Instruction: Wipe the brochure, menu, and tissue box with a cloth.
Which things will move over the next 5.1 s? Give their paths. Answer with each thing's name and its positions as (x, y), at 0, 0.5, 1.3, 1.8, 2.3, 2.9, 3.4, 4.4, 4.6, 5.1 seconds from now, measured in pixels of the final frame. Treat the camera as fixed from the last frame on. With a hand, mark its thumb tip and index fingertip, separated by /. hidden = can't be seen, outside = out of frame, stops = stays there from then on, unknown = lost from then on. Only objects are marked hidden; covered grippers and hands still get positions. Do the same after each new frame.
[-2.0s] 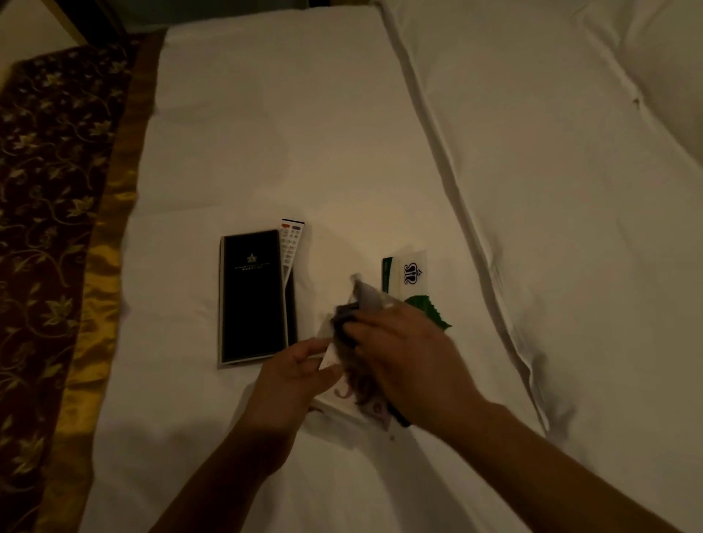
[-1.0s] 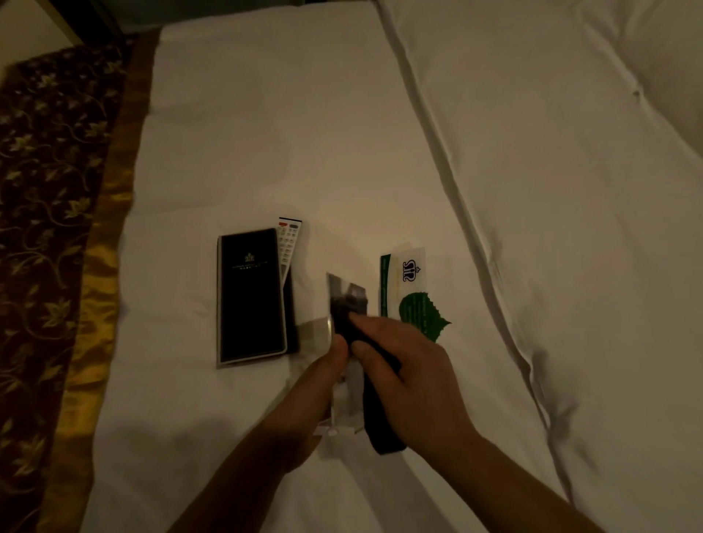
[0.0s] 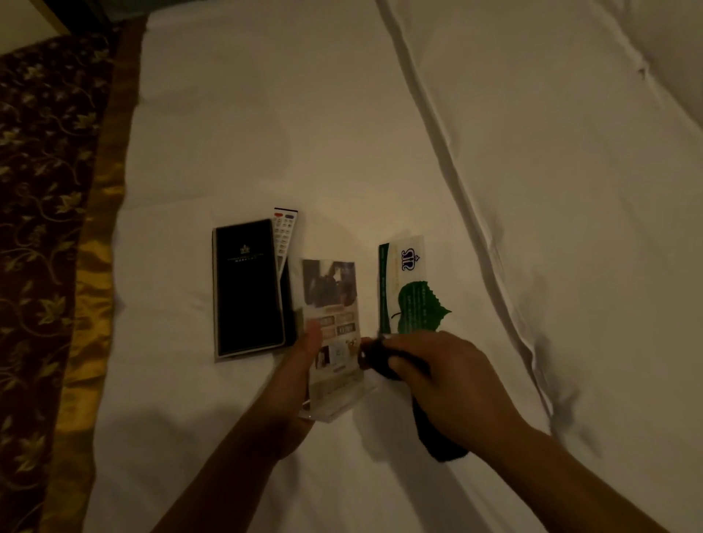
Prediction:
acrylic brochure stand printed with 39: (333, 335) (313, 338) (276, 388) stops
black leather menu folder: (249, 287) (249, 287) (253, 287) (251, 310) (253, 324) (255, 328) (280, 339) hidden hidden hidden
white remote control: (283, 233) (283, 233) (283, 233) (285, 240) (296, 240) (292, 258) (320, 239) hidden hidden hidden
dark cleaning cloth: (423, 404) (404, 421) (409, 383) (327, 319) (260, 324) (288, 356) (344, 305) (311, 404) (293, 342) (327, 391)
left hand: (312, 319)/(351, 314) (311, 318)/(333, 320) (254, 305)/(226, 315) (262, 342)/(248, 313) (223, 317)/(251, 316) (203, 322)/(249, 319) (247, 332)/(275, 333) unknown
right hand: (390, 352)/(370, 334) (372, 373)/(354, 356) (396, 337)/(386, 322) (309, 276)/(292, 257) (249, 287)/(234, 269) (302, 366)/(277, 347) (333, 267)/(325, 250) (291, 329)/(276, 304) (289, 289)/(278, 258) unknown

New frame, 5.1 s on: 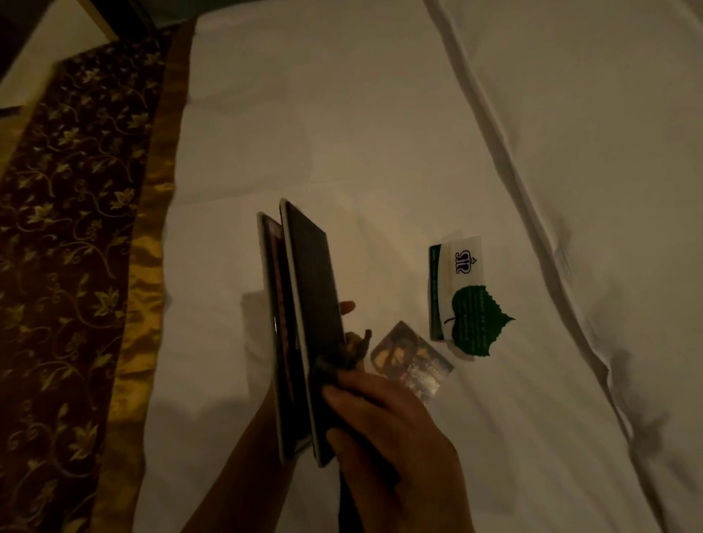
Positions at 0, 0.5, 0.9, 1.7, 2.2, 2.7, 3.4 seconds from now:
black leather menu folder: hidden (343, 336) (331, 394) (318, 392) (265, 330) (272, 328) (272, 328)
white remote control: hidden (332, 304) (343, 273) (354, 276) (250, 250) (261, 251) (261, 251)
white card with green leaf: (465, 296) (465, 296) (465, 296) (465, 296) (465, 296) (470, 287) (495, 279)
dark cleaning cloth: (399, 401) (432, 455) (454, 341) (446, 336) (488, 376) (552, 334) (486, 343)

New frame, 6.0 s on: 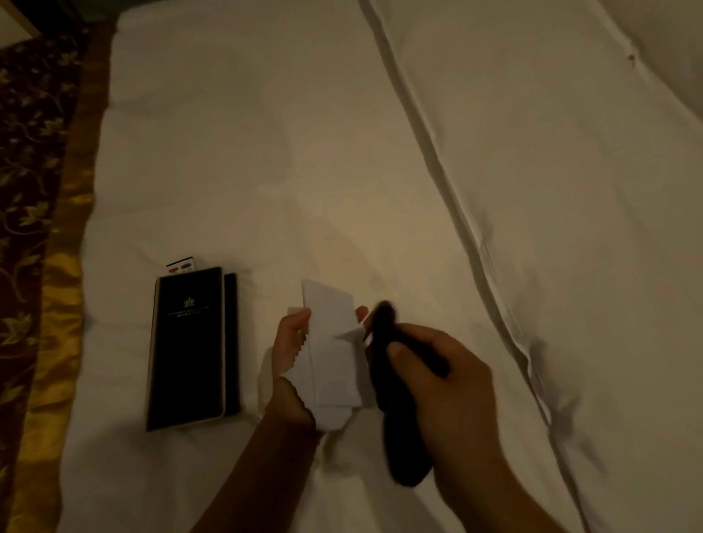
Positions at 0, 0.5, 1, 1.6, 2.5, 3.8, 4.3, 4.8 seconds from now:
white card with green leaf: hidden hidden (331, 345) (407, 350) outside hidden hidden hidden
dark cleaning cloth: (400, 398) (405, 379) (391, 446) (504, 435) outside hidden hidden hidden
right hand: (384, 351)/(375, 333) (397, 334)/(387, 310) (363, 385)/(351, 359) (499, 381)/(495, 363) outside unknown

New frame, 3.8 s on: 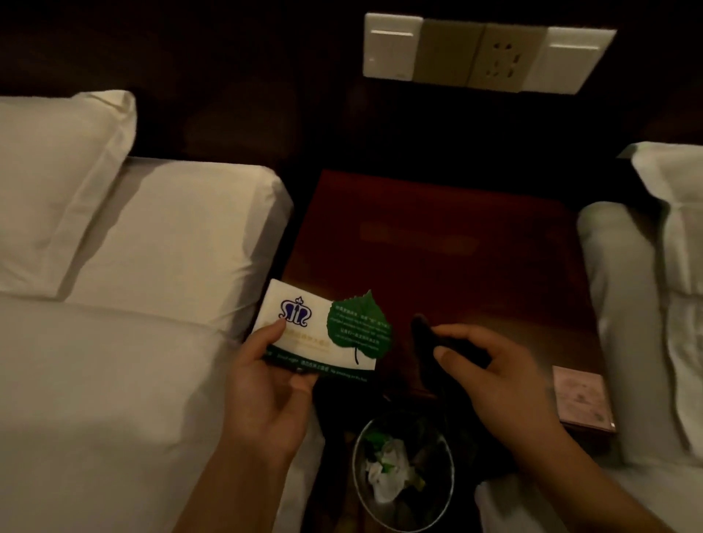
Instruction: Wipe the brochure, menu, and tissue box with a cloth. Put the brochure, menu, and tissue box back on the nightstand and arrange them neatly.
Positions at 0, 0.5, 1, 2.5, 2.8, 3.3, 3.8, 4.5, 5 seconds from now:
white card with green leaf: (324, 333) (434, 279) (398, 240) (438, 269) (413, 256) (433, 229) (430, 218) stops
dark cleaning cloth: (445, 379) (538, 374) (554, 367) (577, 366) stops
left hand: (293, 326)/(299, 308) (400, 273)/(401, 261) (372, 229)/(378, 221) (407, 256)/(412, 249) (377, 253)/(383, 251) (370, 285)/(361, 254) (373, 273)/(364, 245) (337, 287)/(316, 248) (238, 402)/(204, 358)
right hand: (437, 349)/(431, 336) (544, 321)/(538, 304) (553, 320)/(543, 305) (506, 296)/(513, 280) (450, 267)/(452, 263) (468, 234)/(466, 225) (456, 231)/(467, 206) (383, 263)/(391, 229) (291, 351)/(281, 314)

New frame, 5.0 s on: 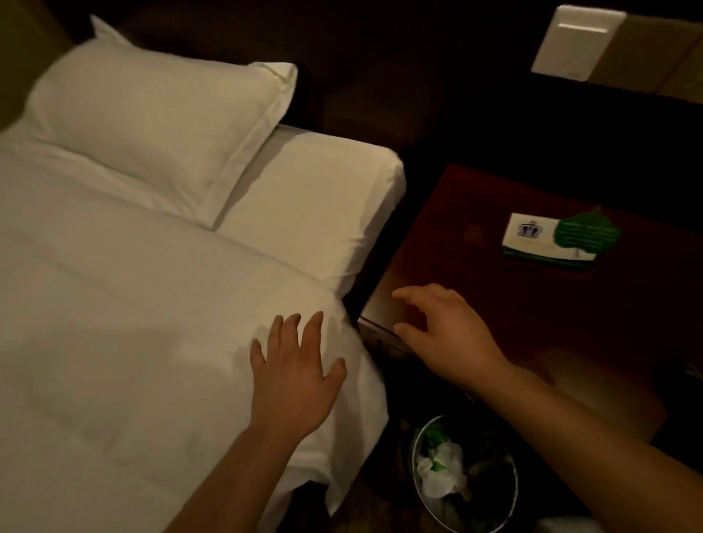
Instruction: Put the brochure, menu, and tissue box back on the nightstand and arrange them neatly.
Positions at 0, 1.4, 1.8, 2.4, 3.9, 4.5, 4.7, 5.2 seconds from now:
acrylic brochure stand printed with 39: hidden outside outside outside (506, 319) (586, 293) (580, 317) (577, 303)
black leather menu folder: hidden outside outside outside (377, 299) (432, 274) (432, 274) (438, 267)
white remote control: hidden outside outside hidden (388, 217) (457, 212) (454, 214) (459, 210)
left hand: (339, 354)/(315, 309) outside outside outside (367, 299)/(338, 273) (426, 278)/(412, 259) (435, 288)/(423, 264) (455, 306)/(449, 240)
right hand: (396, 322)/(392, 286) outside outside outside (526, 324)/(527, 307) (595, 316)/(605, 294) (595, 339)/(595, 340) (516, 302)/(512, 288)

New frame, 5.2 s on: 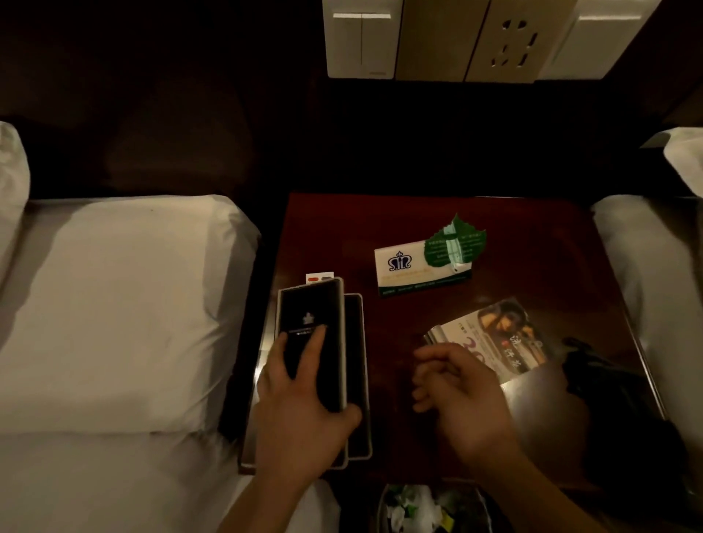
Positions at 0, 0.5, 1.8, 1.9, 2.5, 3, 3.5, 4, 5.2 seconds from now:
acrylic brochure stand printed with 39: (491, 344) (491, 344) (491, 344) (491, 344) (491, 344) (498, 342) (432, 273) (326, 203) (322, 198)
black leather menu folder: (319, 371) (324, 384) (331, 381) stops
white remote control: (320, 278) (325, 330) (339, 292) stops
left hand: (359, 409)/(322, 322) (297, 422)/(277, 333) (378, 419)/(333, 339) (379, 409)/(326, 345) (354, 400)/(307, 341) (372, 382)/(350, 341) (384, 267)/(401, 263) (295, 216)/(303, 209) (302, 217)/(306, 204)
right hand: (424, 374)/(414, 364) (331, 346)/(345, 325) (367, 328)/(375, 331) (375, 339)/(377, 345) (383, 400)/(382, 396) (502, 373)/(495, 373) (465, 299)/(461, 302) (495, 223)/(520, 208) (466, 270)/(477, 248)

